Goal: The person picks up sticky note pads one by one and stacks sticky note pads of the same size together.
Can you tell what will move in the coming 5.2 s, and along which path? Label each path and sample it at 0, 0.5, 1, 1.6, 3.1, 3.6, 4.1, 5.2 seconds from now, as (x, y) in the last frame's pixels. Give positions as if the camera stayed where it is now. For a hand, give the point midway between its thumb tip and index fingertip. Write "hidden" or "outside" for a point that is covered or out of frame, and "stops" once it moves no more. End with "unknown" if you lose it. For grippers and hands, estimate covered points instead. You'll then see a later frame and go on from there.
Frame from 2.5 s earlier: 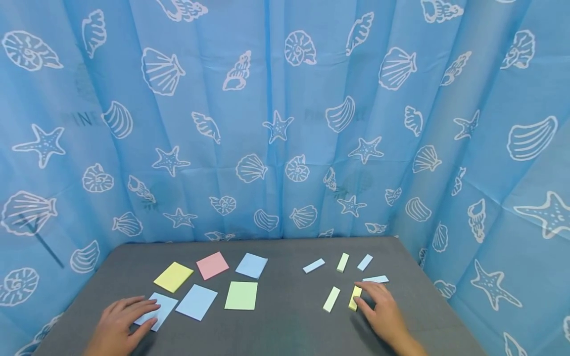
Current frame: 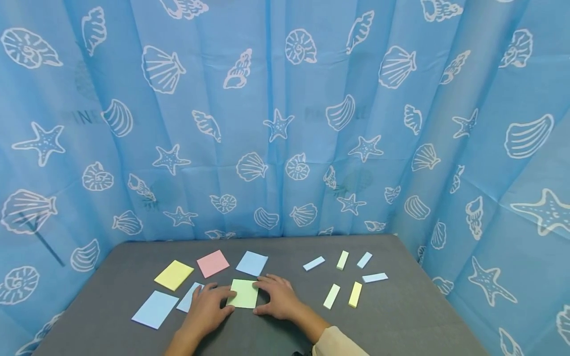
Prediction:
green square sticky note pad: (243, 294) (252, 294) (264, 291) stops
left hand: (241, 302) (251, 303) (265, 300) (261, 290) (257, 292) (256, 287) (259, 288) (262, 290)
right hand: (258, 298) (268, 298) (275, 294) (275, 297) (277, 295) (280, 309) (279, 298) (277, 297)

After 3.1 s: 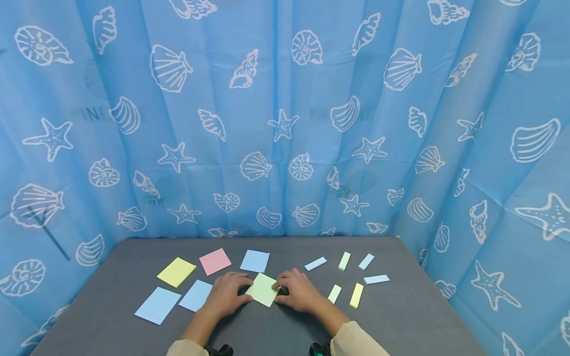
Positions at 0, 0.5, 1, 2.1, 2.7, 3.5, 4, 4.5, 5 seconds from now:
left hand: (259, 291) (258, 285) (261, 286) (264, 289) (264, 294) (265, 294) (264, 276) (266, 275) (258, 277)
right hand: (279, 294) (281, 308) (281, 297) (278, 296) (278, 297) (282, 292) (283, 293) unknown

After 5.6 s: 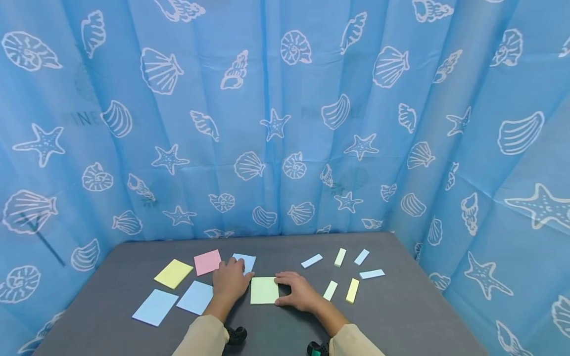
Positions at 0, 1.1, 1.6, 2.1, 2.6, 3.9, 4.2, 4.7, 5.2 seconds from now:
blue square sticky note pad: (242, 265) (241, 268) (241, 269) (241, 269) (243, 264) (255, 279) (261, 280) stops
left hand: (253, 273) (249, 276) (246, 276) (241, 278) (244, 268) (248, 271) (259, 278) (264, 292) (262, 293)

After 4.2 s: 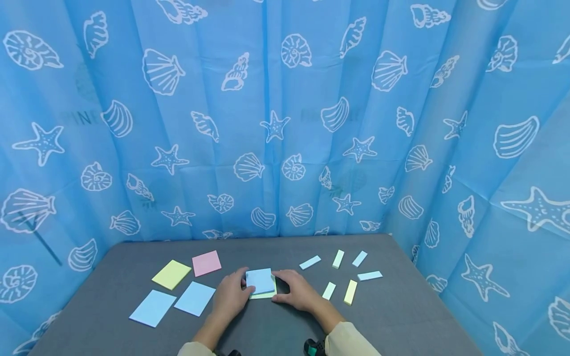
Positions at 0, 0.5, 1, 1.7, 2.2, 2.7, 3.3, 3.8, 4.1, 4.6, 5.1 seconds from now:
left hand: (258, 279) (263, 292) (261, 294) (260, 292) (259, 289) (258, 289) (256, 289) (248, 291) (232, 294) (210, 305) (211, 303)

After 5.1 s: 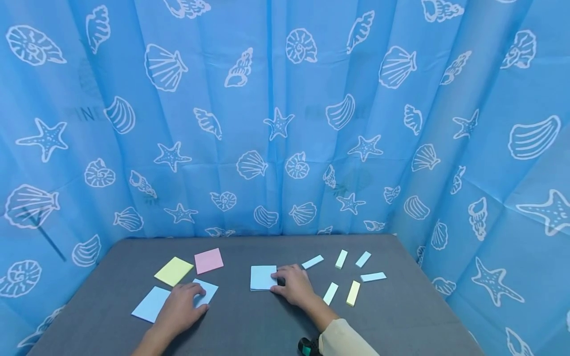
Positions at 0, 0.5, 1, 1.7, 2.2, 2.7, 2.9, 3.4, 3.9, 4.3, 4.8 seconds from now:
blue square sticky note pad: (199, 296) (211, 288) (214, 288) (213, 292) (214, 291) (214, 292) (215, 291) (216, 291) (224, 291) (229, 284) (243, 280)
left hand: (213, 302) (223, 295) (228, 292) (225, 285) (225, 287) (222, 289) (216, 292) (213, 293) (219, 284) (218, 275) (233, 269)

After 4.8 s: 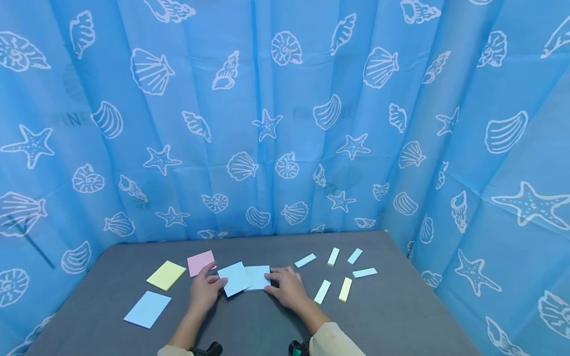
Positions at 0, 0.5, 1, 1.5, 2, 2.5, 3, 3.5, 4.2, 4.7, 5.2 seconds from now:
blue square sticky note pad: (234, 279) (243, 273) (249, 274) (254, 276) stops
left hand: (226, 270) (243, 268) (250, 272) (258, 283) (258, 286) (256, 288) (254, 289) (251, 286) (220, 269) (220, 273) (225, 283)

